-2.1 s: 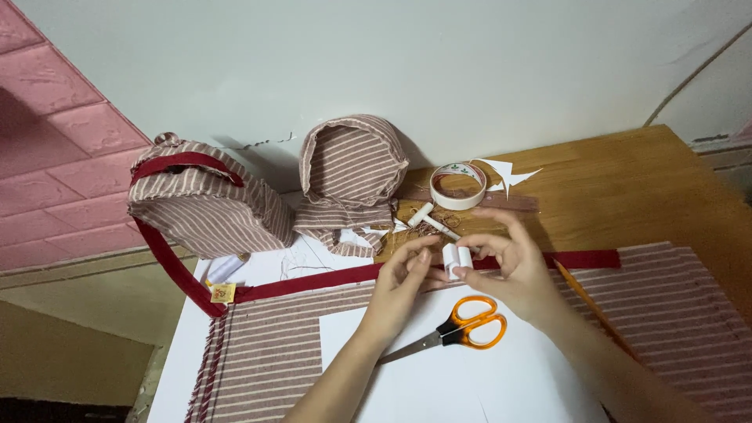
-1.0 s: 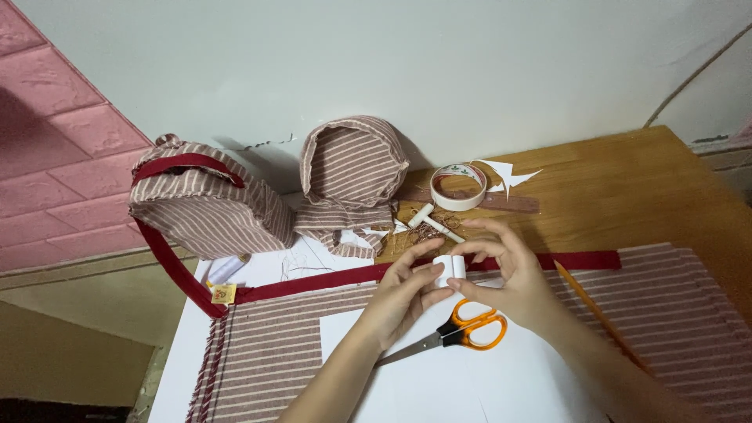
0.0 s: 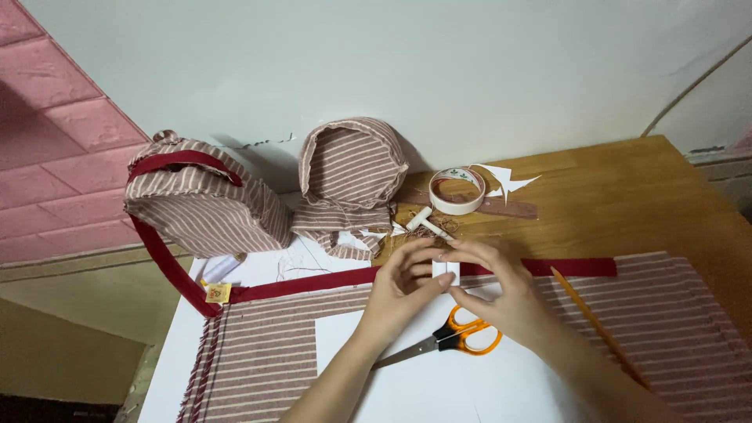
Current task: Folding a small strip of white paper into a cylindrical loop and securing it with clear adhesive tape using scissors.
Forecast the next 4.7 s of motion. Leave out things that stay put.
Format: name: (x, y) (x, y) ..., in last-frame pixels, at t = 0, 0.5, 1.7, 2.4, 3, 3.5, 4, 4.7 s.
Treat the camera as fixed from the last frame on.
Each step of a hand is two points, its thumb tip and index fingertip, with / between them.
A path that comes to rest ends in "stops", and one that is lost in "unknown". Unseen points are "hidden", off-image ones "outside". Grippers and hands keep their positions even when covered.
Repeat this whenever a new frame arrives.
left hand: (452, 281)/(433, 240) (452, 284)/(430, 240) (461, 294)/(434, 236) (444, 274)/(427, 236) (444, 274)/(428, 236) (445, 275)/(429, 237) (448, 279)/(429, 239) (450, 282)/(429, 241)
right hand: (451, 287)/(450, 244) (445, 286)/(447, 247) (450, 286)/(461, 221) stops

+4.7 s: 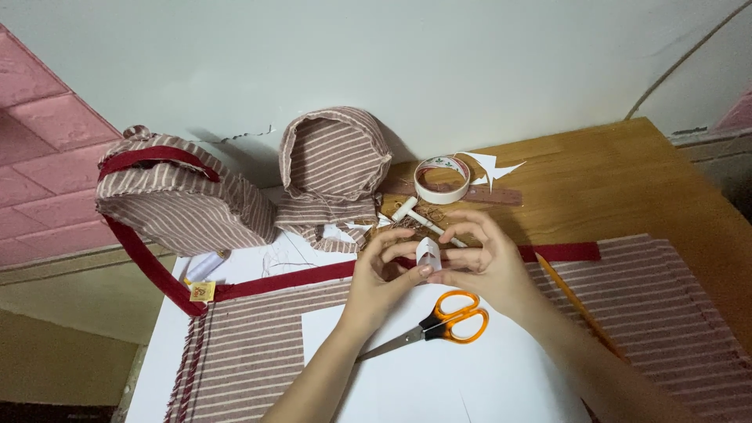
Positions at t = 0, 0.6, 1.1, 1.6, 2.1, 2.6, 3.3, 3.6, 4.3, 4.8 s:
small white paper loop: (428, 255) (427, 256) (420, 250) (412, 256) (426, 265) (425, 248) (419, 251) stops
left hand: (434, 272)/(413, 232) (433, 270)/(410, 230) (416, 261)/(402, 231) (425, 273)/(409, 235) (425, 276)/(433, 251) (404, 268)/(407, 229) (413, 257)/(402, 236) (416, 259)/(404, 237) (417, 260)/(404, 238) (419, 259)/(401, 233)
right hand: (428, 282)/(445, 212) (428, 285)/(448, 214) (426, 280)/(429, 239) (441, 272)/(428, 231) (429, 274)/(424, 241) (434, 268)/(431, 237) (432, 274)/(425, 241) (435, 270)/(426, 243) (430, 276)/(423, 242) (431, 276)/(425, 237)

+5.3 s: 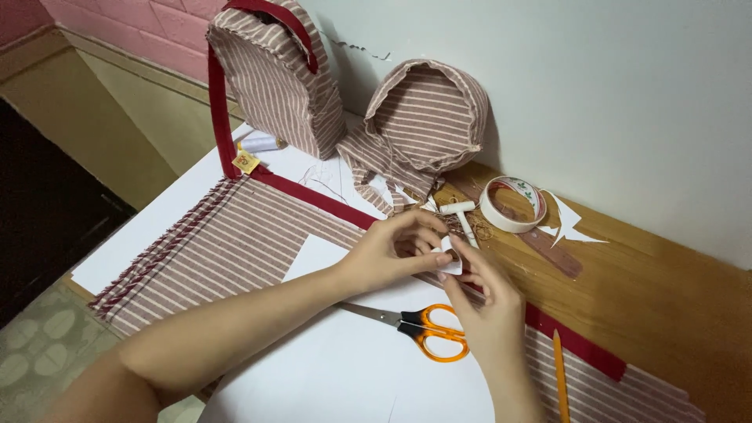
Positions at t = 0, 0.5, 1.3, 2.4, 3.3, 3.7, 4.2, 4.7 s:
small white paper loop: (450, 257) (451, 256) (446, 250) (385, 152) (377, 144) (403, 175) (410, 187) (411, 190)
orange-handled scissors: (405, 322) (405, 322) (405, 322) (431, 323) (443, 281) (439, 292) (428, 302) (425, 303)
left hand: (446, 262)/(446, 234) (447, 263)/(449, 232) (443, 256)/(447, 225) (388, 153)/(393, 136) (364, 142)/(378, 151) (392, 170)/(385, 186) (397, 182)/(401, 188) (398, 185)/(415, 186)
right hand: (443, 282)/(456, 238) (446, 279)/(456, 242) (437, 280)/(455, 238) (461, 347)/(445, 311) (425, 321)/(427, 274) (454, 290)/(415, 288) (439, 323)/(405, 301) (432, 321)/(403, 302)

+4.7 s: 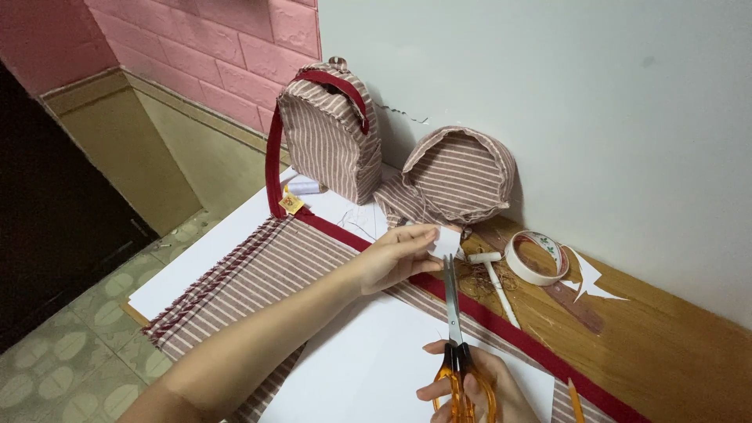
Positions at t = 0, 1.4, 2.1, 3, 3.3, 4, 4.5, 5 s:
small white paper loop: (445, 243) (443, 227) (444, 229) (453, 241) (451, 240) (444, 231) (439, 230) (445, 236)
orange-handled scissors: (456, 350) (462, 337) (472, 327) (475, 326) (473, 326) (481, 326) (464, 332) (465, 331)
left hand: (434, 238)/(449, 239) (433, 226)/(447, 211) (434, 230)/(447, 222) (441, 242)/(450, 231) (438, 239)/(446, 229) (429, 231)/(438, 220) stops
right hand: (464, 368)/(432, 347) (455, 360)/(475, 315) (462, 350)/(480, 310) (463, 344)/(484, 311) (464, 347)/(482, 312) (472, 355)/(489, 312) (481, 314)/(467, 315) (448, 349)/(470, 311)

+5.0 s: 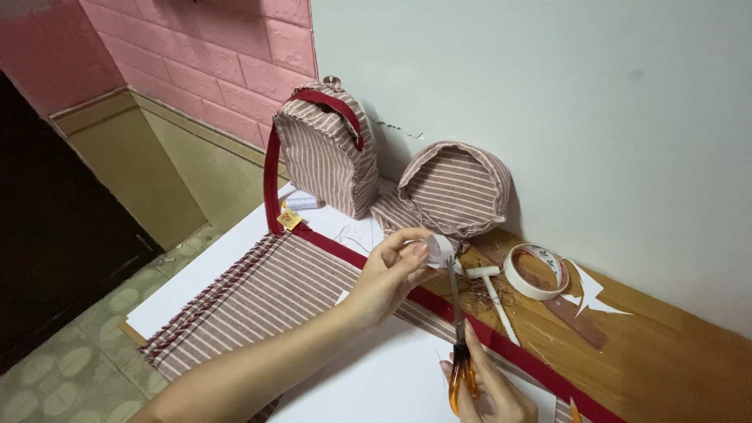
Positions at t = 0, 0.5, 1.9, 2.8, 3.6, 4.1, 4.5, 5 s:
small white paper loop: (438, 250) (437, 250) (428, 241) (401, 250) (414, 262) (408, 268) (416, 263) (423, 248)
orange-handled scissors: (461, 347) (461, 346) (487, 343) (464, 338) (461, 340) (460, 339) (498, 335) (474, 323)
left hand: (425, 250)/(433, 237) (425, 251)/(430, 239) (414, 237)/(431, 218) (416, 233)/(413, 234) (411, 238)/(430, 245) (409, 239)/(423, 233) (408, 236)/(422, 232) (421, 249)/(420, 237)
right hand: (444, 365)/(465, 326) (445, 363)/(468, 328) (492, 362)/(472, 332) (471, 372)/(475, 320) (463, 371)/(470, 317) (470, 364)/(465, 328) (508, 319)/(488, 328) (444, 375)/(487, 313)

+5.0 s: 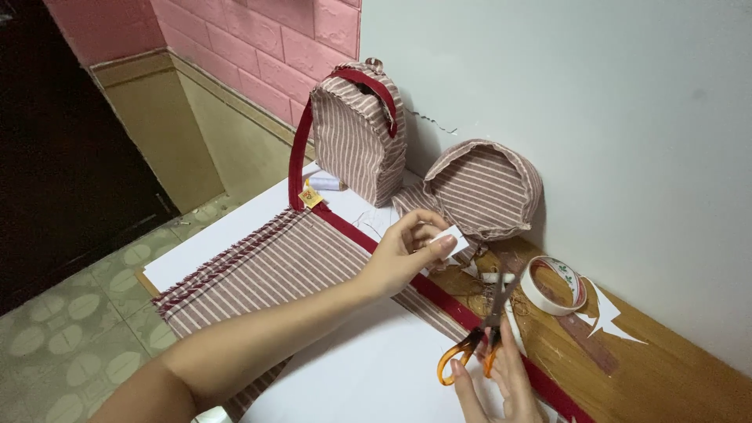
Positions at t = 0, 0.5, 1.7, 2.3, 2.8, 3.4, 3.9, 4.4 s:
small white paper loop: (450, 242) (447, 242) (444, 244) (446, 242) (443, 224) (476, 320) (479, 345) (477, 341)
orange-handled scissors: (489, 325) (466, 337) (451, 345) (450, 345) (456, 344) (555, 371) (550, 362) (545, 359)
left hand: (449, 243)/(448, 231) (437, 245)/(443, 237) (435, 242)/(439, 243) (434, 244)/(442, 238) (439, 233)/(440, 221) (470, 320)/(478, 313) (463, 361)/(501, 332) (471, 366)/(491, 333)
right hand: (452, 372)/(504, 318) (479, 345)/(440, 376) (451, 380)/(453, 339) (450, 384)/(451, 341) (475, 346)/(444, 333) (486, 356)/(526, 356) (493, 358)/(516, 346) (492, 360)/(512, 345)

